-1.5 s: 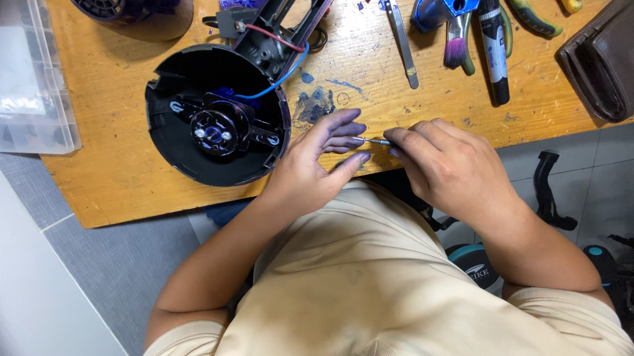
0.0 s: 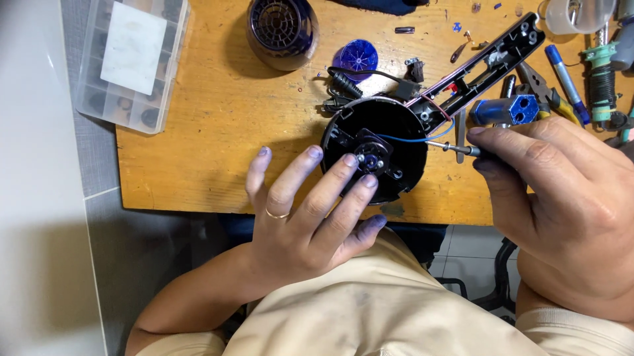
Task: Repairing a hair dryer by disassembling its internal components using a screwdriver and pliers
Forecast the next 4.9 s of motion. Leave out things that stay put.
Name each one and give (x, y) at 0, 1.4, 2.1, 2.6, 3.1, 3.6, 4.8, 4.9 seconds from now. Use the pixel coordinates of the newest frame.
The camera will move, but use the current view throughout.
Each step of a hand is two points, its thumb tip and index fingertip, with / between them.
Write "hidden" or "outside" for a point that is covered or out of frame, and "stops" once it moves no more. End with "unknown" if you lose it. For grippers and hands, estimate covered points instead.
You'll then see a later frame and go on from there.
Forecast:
dark purple hair dryer housing: (378, 148) (382, 156) (389, 152) (391, 152) (392, 152) (391, 152) (379, 137) (378, 135)
slim gray precision screwdriver: (474, 151) (431, 135) (399, 142) (392, 139) (413, 137) (401, 139) hidden hidden
small silver screw: (421, 141) (383, 136) (353, 144) (350, 141) (348, 142) (351, 142) (345, 137) (346, 137)
left hand: (384, 220)/(370, 183) (386, 215)/(380, 182) (385, 216)/(381, 185) (387, 212)/(386, 182) (388, 208)/(391, 179) (387, 207)/(393, 180) (380, 213)/(374, 200) (385, 209)/(373, 199)
right hand: (484, 147)/(478, 125) (446, 133)/(437, 110) (441, 133)/(405, 117) (435, 134)/(398, 120) (424, 137)/(393, 117) (414, 130)/(396, 118) (530, 145)/(539, 173) (411, 143)/(418, 169)

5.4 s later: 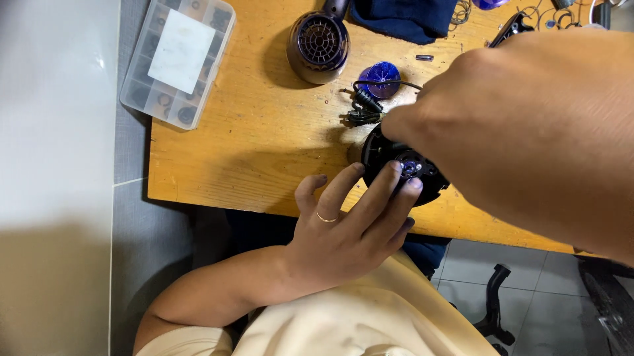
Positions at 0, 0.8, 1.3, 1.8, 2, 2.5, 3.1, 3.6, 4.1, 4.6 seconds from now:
slim gray precision screwdriver: hidden hidden (465, 76) (431, 118) (433, 121) (445, 112) (441, 116) (444, 132) (437, 136) (423, 133)
left hand: (409, 218)/(412, 186) (416, 217)/(415, 182) (414, 217)/(414, 186) (415, 212)/(428, 181) (414, 211)/(423, 180) (412, 210)/(416, 181) (410, 207)/(416, 180) (407, 211)/(419, 177) (409, 207)/(416, 177) (404, 204)/(418, 173)

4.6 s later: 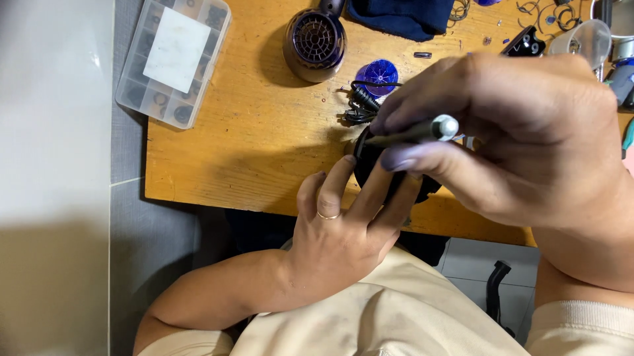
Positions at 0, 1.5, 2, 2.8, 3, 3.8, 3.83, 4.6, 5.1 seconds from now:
slim gray precision screwdriver: (414, 133) (437, 140) (434, 128) (420, 131) (418, 129) (414, 131) (420, 137) (436, 142) (413, 160)
left hand: (400, 203)/(413, 173) (407, 199)/(408, 166) (410, 206)/(416, 165) (409, 205)/(415, 170) (411, 203)/(416, 165) (413, 209)/(410, 175) (413, 209)/(412, 173) (420, 208)/(412, 170) (404, 198)/(403, 178)
right hand: (392, 155)/(392, 124) (405, 153)/(400, 111) (388, 161)/(452, 131) (394, 163)/(426, 126) (403, 148)/(399, 132) (416, 162)/(391, 106) (417, 157)/(387, 121) (416, 163)/(399, 136) (402, 167)/(408, 145)

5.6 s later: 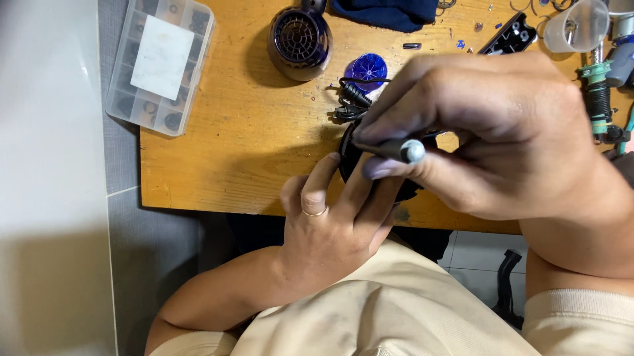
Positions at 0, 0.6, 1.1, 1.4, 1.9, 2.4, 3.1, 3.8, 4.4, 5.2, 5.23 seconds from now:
dark purple hair dryer housing: (386, 160) (383, 160) (388, 160) (390, 154) (391, 159) (380, 160) (387, 161) (384, 157) (379, 133) (401, 113) (385, 109)
slim gray precision screwdriver: (390, 148) (385, 141) (383, 146) (380, 140) (389, 153) (383, 136) (410, 129) (413, 214) (512, 131) (436, 146) (446, 148)
left hand: (410, 205)/(393, 169) (404, 200)/(394, 167) (379, 195)/(391, 175) (371, 196)/(389, 177) (374, 200)/(390, 176) (367, 203)/(388, 179) (379, 195)/(393, 170) (378, 193)/(338, 124) (347, 211)/(295, 115) (424, 150)/(412, 42) (413, 148)/(399, 45)
right hand: (370, 160)/(375, 140) (370, 152)/(373, 126) (356, 155)/(382, 136) (361, 156)/(376, 137) (373, 172)/(366, 145) (353, 161)/(372, 136) (356, 135)/(414, 136) (379, 217)/(424, 196) (490, 146)/(486, 136) (459, 106)/(447, 124) (468, 109)/(450, 119)

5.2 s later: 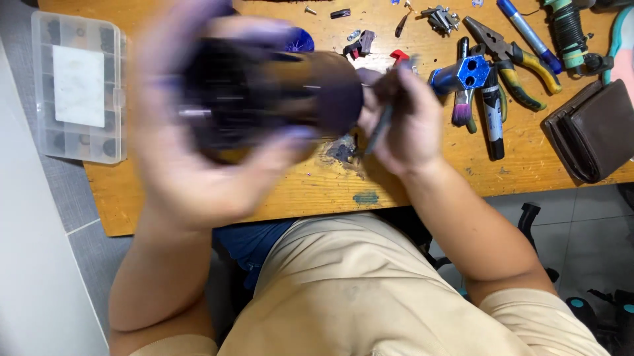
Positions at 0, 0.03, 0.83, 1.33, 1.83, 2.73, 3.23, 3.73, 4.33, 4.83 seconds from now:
dark purple hair dryer housing: (272, 97) (252, 96) (240, 134) (253, 160) (268, 151) (254, 143) (227, 158) (230, 157) (239, 146) (248, 135)
slim gray precision screwdriver: (384, 117) (396, 116) (375, 66) (360, 26) (368, 196) (377, 187) (353, 194) (360, 183) (382, 154) (390, 151)
left hand: (319, 133)/(251, 10) (305, 134)/(241, 17) (133, 92)/(179, 59) (179, 114)/(213, 99) (200, 120)/(239, 98) (264, 197)/(182, 157) (223, 197)/(167, 101) (228, 196)/(177, 109) (248, 207)/(176, 115) (229, 177)/(225, 176)

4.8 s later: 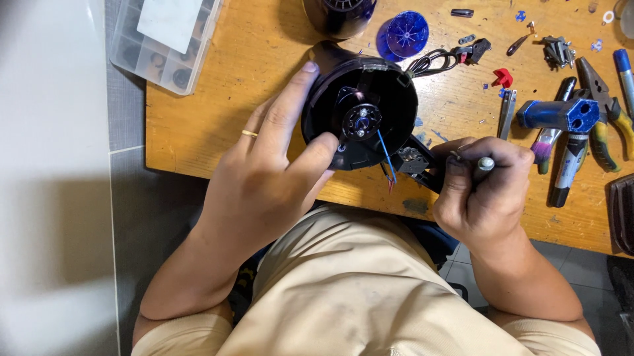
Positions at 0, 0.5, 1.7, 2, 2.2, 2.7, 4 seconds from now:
dark purple hair dryer housing: (359, 109) (362, 100) (375, 110) (360, 108) stops
slim gray precision screwdriver: (481, 167) (477, 146) (476, 158) (471, 171) (471, 189) (588, 174) (527, 168)
small silver screw: hidden hidden (449, 140) (440, 155) (452, 169) (439, 159) (427, 142)
left hand: (318, 145)/(323, 144) (347, 139)/(338, 139) (413, 173)/(425, 153) (429, 181)/(431, 157) (448, 177)/(454, 168) (433, 157)/(428, 151) (412, 143)/(414, 134)
right hand: (457, 162)/(473, 155) (462, 145)/(468, 132) (460, 141)/(450, 133) (452, 159)/(442, 147) (454, 174)/(446, 162) outside/(603, 154) (571, 177)/(534, 160)

